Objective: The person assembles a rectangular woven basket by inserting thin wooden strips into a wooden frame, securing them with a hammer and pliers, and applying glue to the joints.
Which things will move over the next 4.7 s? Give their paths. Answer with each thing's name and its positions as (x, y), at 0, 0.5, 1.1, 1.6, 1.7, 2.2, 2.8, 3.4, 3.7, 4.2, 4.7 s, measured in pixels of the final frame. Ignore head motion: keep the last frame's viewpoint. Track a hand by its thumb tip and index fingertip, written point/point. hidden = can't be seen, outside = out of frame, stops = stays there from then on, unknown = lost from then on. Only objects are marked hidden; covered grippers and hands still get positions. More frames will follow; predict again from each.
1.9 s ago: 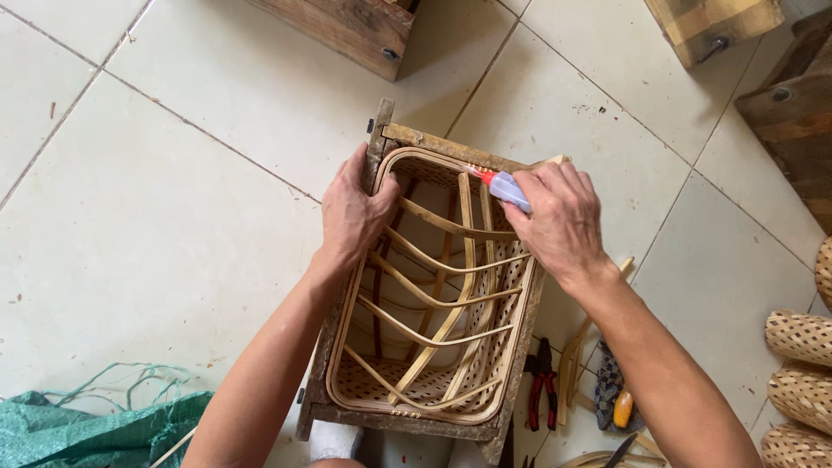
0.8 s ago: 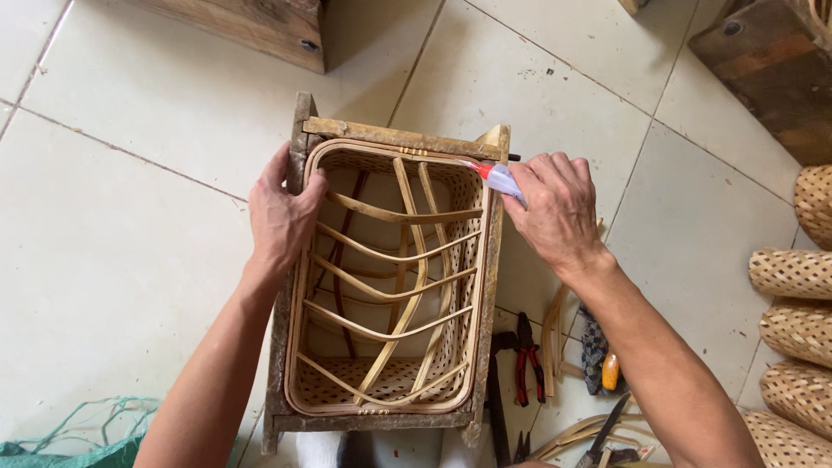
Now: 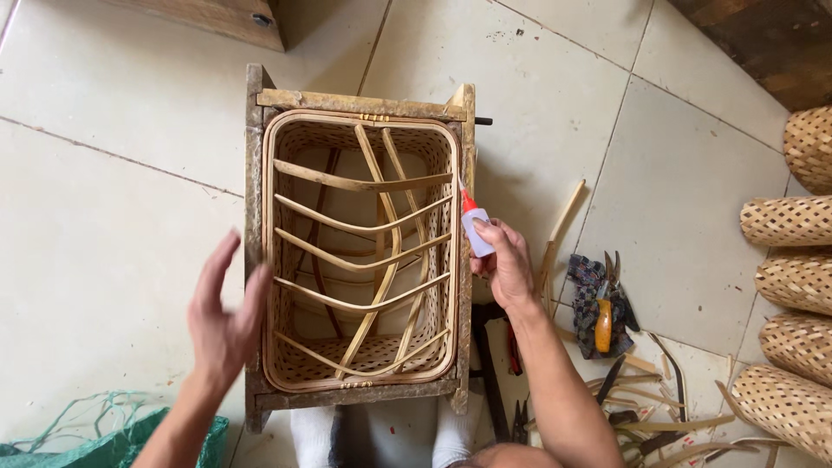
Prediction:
small glue bottle with red nozzle: (477, 229) (481, 275) (475, 318) (480, 348) (489, 364) (495, 351) (495, 407) (488, 376) (478, 384) (461, 383) (431, 386)
left hand: (261, 271)/(234, 236) (302, 409)/(236, 367) (322, 415)/(259, 377) (322, 408)/(275, 369) (328, 407)/(273, 365) (343, 405)/(277, 361) (330, 399)/(259, 345) (314, 375)/(276, 327) (312, 375)/(277, 327) (315, 377)/(278, 326) (309, 379)/(271, 327)
right hand: (482, 226)/(473, 229) (485, 268)/(473, 268) (482, 312)/(469, 310) (487, 346)/(475, 343) (491, 359)/(480, 354) (503, 352)/(491, 350) (495, 406)/(489, 394) (494, 392)/(494, 359) (486, 399)/(485, 367) (469, 402)/(467, 368) (440, 401)/(437, 371)

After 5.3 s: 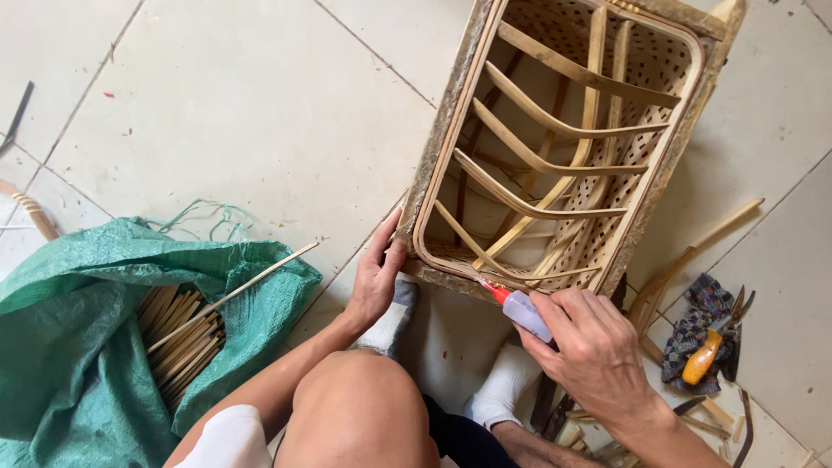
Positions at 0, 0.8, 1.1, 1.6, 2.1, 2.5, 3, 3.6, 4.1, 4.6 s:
small glue bottle with red nozzle: (523, 312) (499, 303) (515, 218) (453, 185) (483, 133) (482, 114) (495, 86) (523, 30) outside outside
left hand: (403, 243)/(398, 209) (398, 243)/(401, 213) (399, 241)/(404, 212) (402, 242)/(405, 214) (410, 245)/(403, 212) (413, 244)/(405, 211) stops
right hand: (527, 327)/(536, 297) (505, 321)/(514, 289) (536, 229)/(523, 192) (474, 181)/(452, 157) (493, 120)/(481, 103) (498, 104)/(486, 87) (512, 60)/(504, 47) (538, 5)/outside outside outside

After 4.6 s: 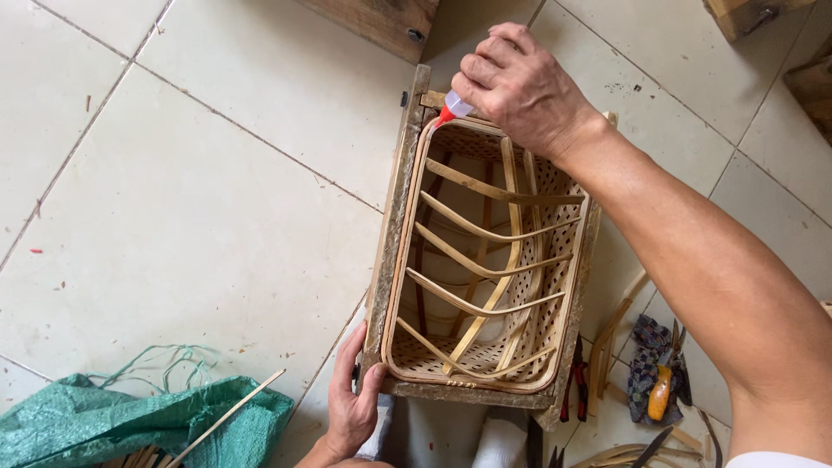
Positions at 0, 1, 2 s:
small glue bottle with red nozzle: (458, 103) (540, 143) (616, 169)
right hand: (473, 85)/(474, 82) (538, 152)/(549, 133) (613, 181)/(628, 160)

